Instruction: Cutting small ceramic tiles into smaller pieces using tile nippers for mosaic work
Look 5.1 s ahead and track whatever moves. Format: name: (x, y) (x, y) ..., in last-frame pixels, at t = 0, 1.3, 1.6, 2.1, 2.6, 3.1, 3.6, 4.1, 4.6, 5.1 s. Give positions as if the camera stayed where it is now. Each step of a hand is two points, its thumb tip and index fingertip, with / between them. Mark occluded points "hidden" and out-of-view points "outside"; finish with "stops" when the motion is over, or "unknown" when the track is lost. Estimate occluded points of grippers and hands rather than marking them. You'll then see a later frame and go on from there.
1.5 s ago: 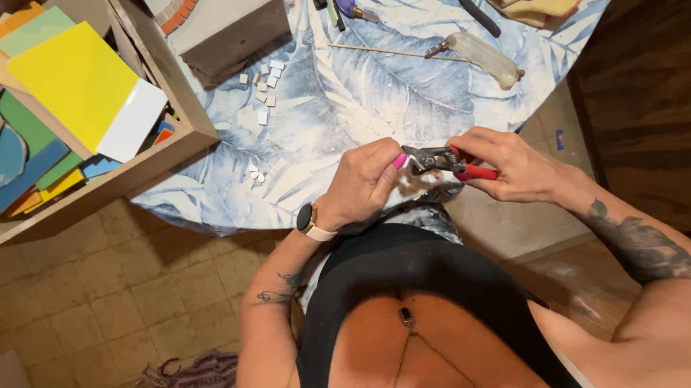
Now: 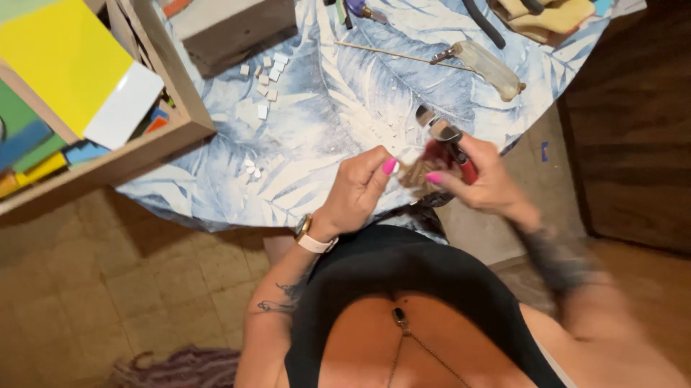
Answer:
red-handled tile nippers: (449, 142) (467, 96) (459, 105) (435, 116) (391, 85) (405, 74) stops
small rounded white tile piece: (395, 168) (348, 164) (348, 164) (348, 164) (348, 164) (348, 164) (326, 163) (302, 162) (290, 161) (279, 161)
left hand: (391, 162)/(392, 178) (297, 172)/(303, 160) (333, 164)/(320, 148) (324, 171)/(313, 167) (286, 192)/(271, 188) (232, 215)/(219, 210) (208, 184)/(192, 173) (204, 179)/(195, 168) stops
right hand: (424, 178)/(426, 155) (403, 136)/(410, 114) (401, 148)/(408, 123) (388, 158)/(390, 135) (373, 115)/(385, 78) (312, 154)/(319, 134) (247, 166)/(246, 156) (235, 155)/(238, 147) stops

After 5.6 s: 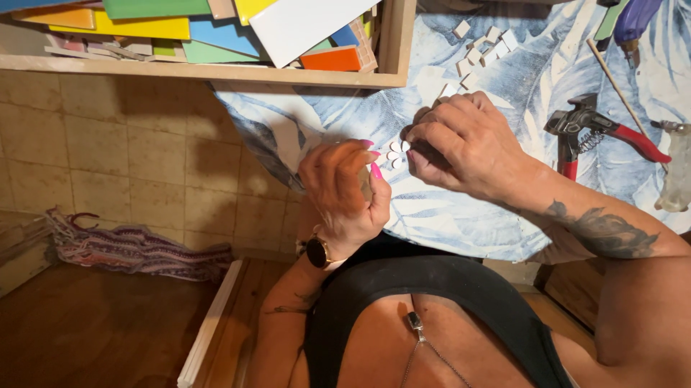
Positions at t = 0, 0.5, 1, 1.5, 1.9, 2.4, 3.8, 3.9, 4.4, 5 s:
red-handled tile nippers: (593, 128) (593, 128) (601, 127) outside outside outside outside outside outside outside
left hand: (373, 169)/(375, 157) (369, 173)/(362, 159) (482, 279)/(492, 269) (523, 268)/(510, 203) (672, 272)/outside (633, 274)/(655, 204) (513, 331)/(525, 339) (519, 317)/(525, 318) outside outside
right hand: (409, 151)/(414, 137) (464, 159)/(471, 133) (585, 171)/(606, 180) outside outside outside outside outside outside outside

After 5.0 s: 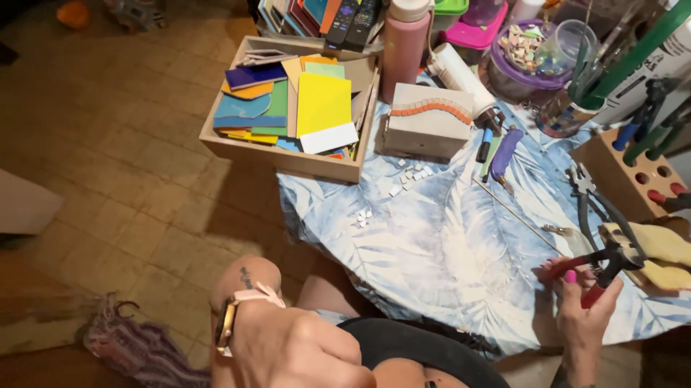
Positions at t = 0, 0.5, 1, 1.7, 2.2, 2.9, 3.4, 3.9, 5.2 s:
red-handled tile nippers: (602, 266) (562, 245) (570, 244) (571, 242) (553, 267) (512, 265) (500, 270) (499, 275) (501, 280)
small square white tile piece: (402, 163) (402, 163) hidden hidden hidden (474, 258) (474, 262) (479, 269) (478, 271)
left hand: (406, 321)/(405, 293) (411, 255)/(417, 234) (379, 159)/(385, 163) (396, 165)/(398, 166) (457, 240)/(463, 236) (464, 255)/(473, 253) (465, 258)/(468, 262) (468, 267)/(466, 272) (467, 266)/(460, 278)
right hand: (571, 274)/(591, 267) (543, 256)/(548, 258) (545, 255)/(553, 251) (546, 259)/(553, 254) (495, 273)/(514, 257) (469, 264)/(488, 255) (469, 274)/(501, 252) (471, 273)/(494, 256) (470, 278)/(498, 260)

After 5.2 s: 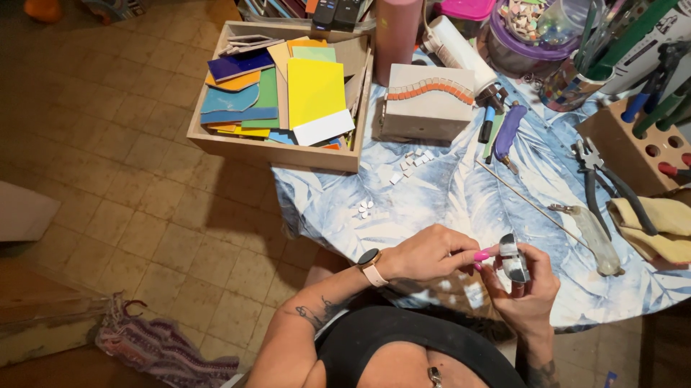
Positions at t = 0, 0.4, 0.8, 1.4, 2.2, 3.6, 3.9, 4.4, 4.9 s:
red-handled tile nippers: (515, 267) (511, 271) (526, 263) (542, 246) (495, 208) (518, 252) (521, 259) (525, 267) (527, 272)
small square white tile piece: (491, 260) (489, 263) hidden hidden (466, 186) (490, 232) (492, 239) (498, 241) (500, 246)
left hand: (480, 256)/(472, 268) (481, 262)/(474, 271) (483, 248)/(460, 260) (474, 211)/(466, 230) (465, 179)/(446, 192) (489, 225)/(472, 227) (493, 231)/(479, 235) (497, 234)/(484, 239) (498, 240)/(486, 244)
right hand: (482, 266)/(511, 247) (481, 272)/(510, 252) (490, 271)/(513, 245) (553, 268)/(544, 242) (505, 226)/(503, 207) (532, 275)/(530, 264) (533, 284)/(535, 275) (537, 290)/(532, 284) (536, 294)/(535, 285)

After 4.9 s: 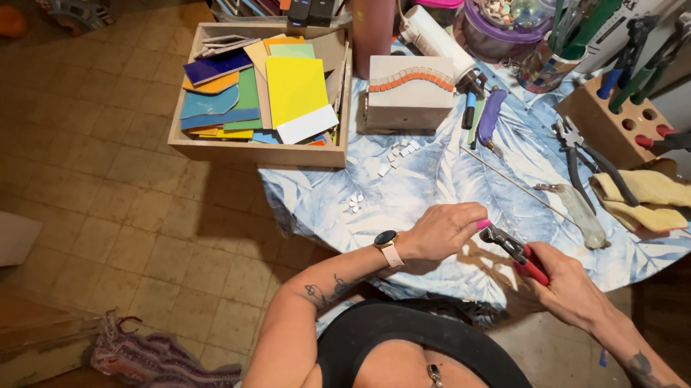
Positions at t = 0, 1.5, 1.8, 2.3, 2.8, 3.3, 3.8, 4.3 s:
red-handled tile nippers: (515, 252) (533, 229) (534, 229) (548, 226) (487, 237) (492, 234) (528, 222) (508, 213)
left hand: (485, 222)/(474, 228) (478, 217)/(471, 241) (479, 220)/(475, 239) (467, 197)/(458, 218) (454, 187)/(448, 210) (449, 190)/(441, 212) (458, 190)/(452, 214) (461, 181)/(457, 204)
right hand: (525, 273)/(523, 264) (475, 228)/(492, 228) (476, 228)/(492, 231) (520, 235)/(506, 231) (466, 258)/(473, 239) (470, 254)/(476, 241) (508, 237)/(505, 235) (515, 230)/(509, 215)

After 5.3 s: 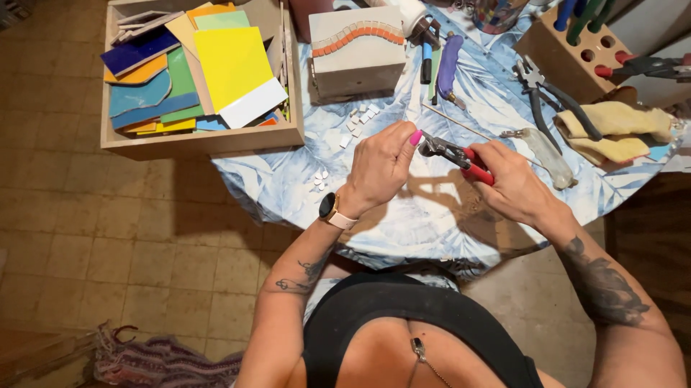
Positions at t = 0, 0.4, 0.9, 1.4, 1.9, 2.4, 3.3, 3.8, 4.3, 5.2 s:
red-handled tile nippers: (456, 157) (458, 159) (460, 164) (465, 176) (459, 177) (459, 178) (459, 177) (460, 180) (462, 177) (467, 181)
small square white tile piece: (421, 141) (423, 143) (425, 147) (431, 160) (422, 167) (422, 170) (423, 168) (422, 172) (426, 163) (429, 166)
left hand: (417, 136)/(411, 150) (417, 137)/(411, 152) (420, 143)/(413, 157) (428, 154)/(423, 167) (418, 160)/(428, 165) (417, 162)/(428, 166) (422, 162)/(425, 170) (423, 164)/(420, 172) (422, 158)/(412, 170) (426, 160)/(411, 175)
right hand: (476, 182)/(467, 153) (475, 184)/(468, 154) (478, 188)/(469, 160) (481, 196)/(474, 170) (480, 199)/(468, 168) (481, 199)/(469, 173) (482, 197)/(465, 167) (479, 202)/(461, 173) (476, 197)/(466, 175) (479, 197)/(469, 175)

